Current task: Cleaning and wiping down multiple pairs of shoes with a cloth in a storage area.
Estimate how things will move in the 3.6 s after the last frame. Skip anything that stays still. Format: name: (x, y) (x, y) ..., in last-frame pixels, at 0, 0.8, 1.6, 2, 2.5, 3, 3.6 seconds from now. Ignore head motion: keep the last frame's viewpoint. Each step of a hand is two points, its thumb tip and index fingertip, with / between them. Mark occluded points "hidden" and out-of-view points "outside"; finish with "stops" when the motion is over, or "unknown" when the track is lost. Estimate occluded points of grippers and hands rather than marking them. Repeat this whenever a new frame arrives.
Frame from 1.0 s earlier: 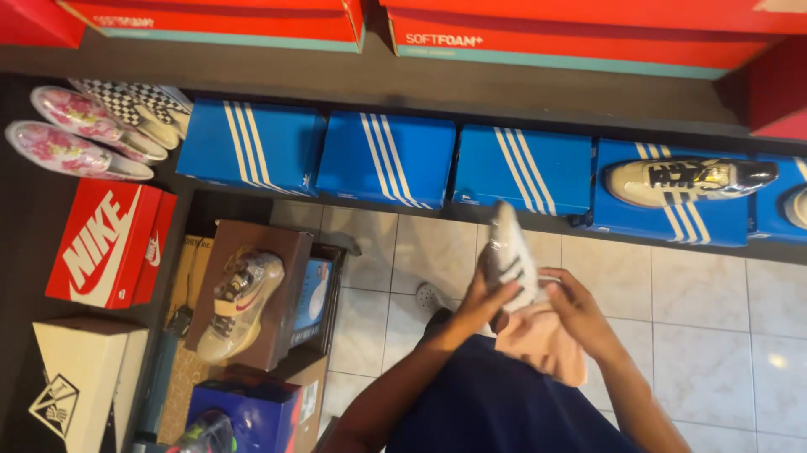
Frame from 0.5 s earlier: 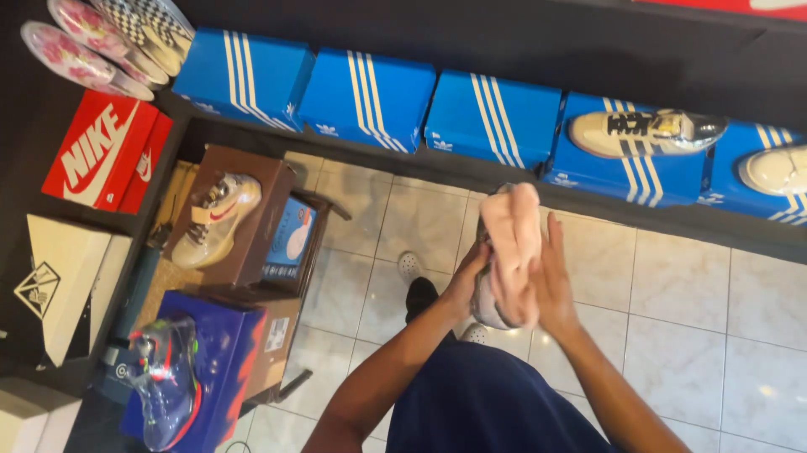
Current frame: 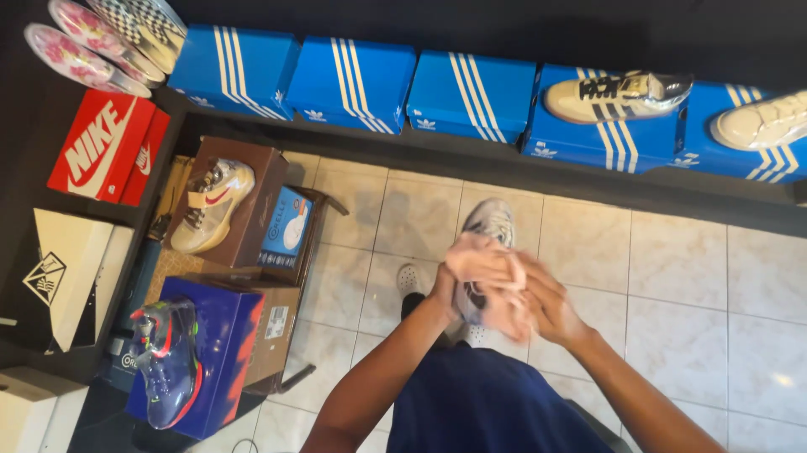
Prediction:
white sneaker with black stripes: (484, 258) (502, 276) (508, 298) (500, 307) (493, 283) (495, 247) (504, 262)
pink cleaning cloth: (494, 279) (533, 273) (537, 267) (524, 261) (514, 233) (498, 298) (524, 288)
left hand: (493, 243)/(515, 248) (491, 244)/(520, 242) (501, 256)/(524, 260) (485, 270)/(514, 275) (467, 258)/(510, 271) (490, 263)/(483, 244) (495, 273)/(493, 253)
right hand: (519, 290)/(502, 274) (530, 278)/(520, 252) (529, 302)/(496, 287) (509, 272)/(495, 265) (533, 230)/(520, 212) (498, 268)/(508, 252) (516, 256)/(520, 240)

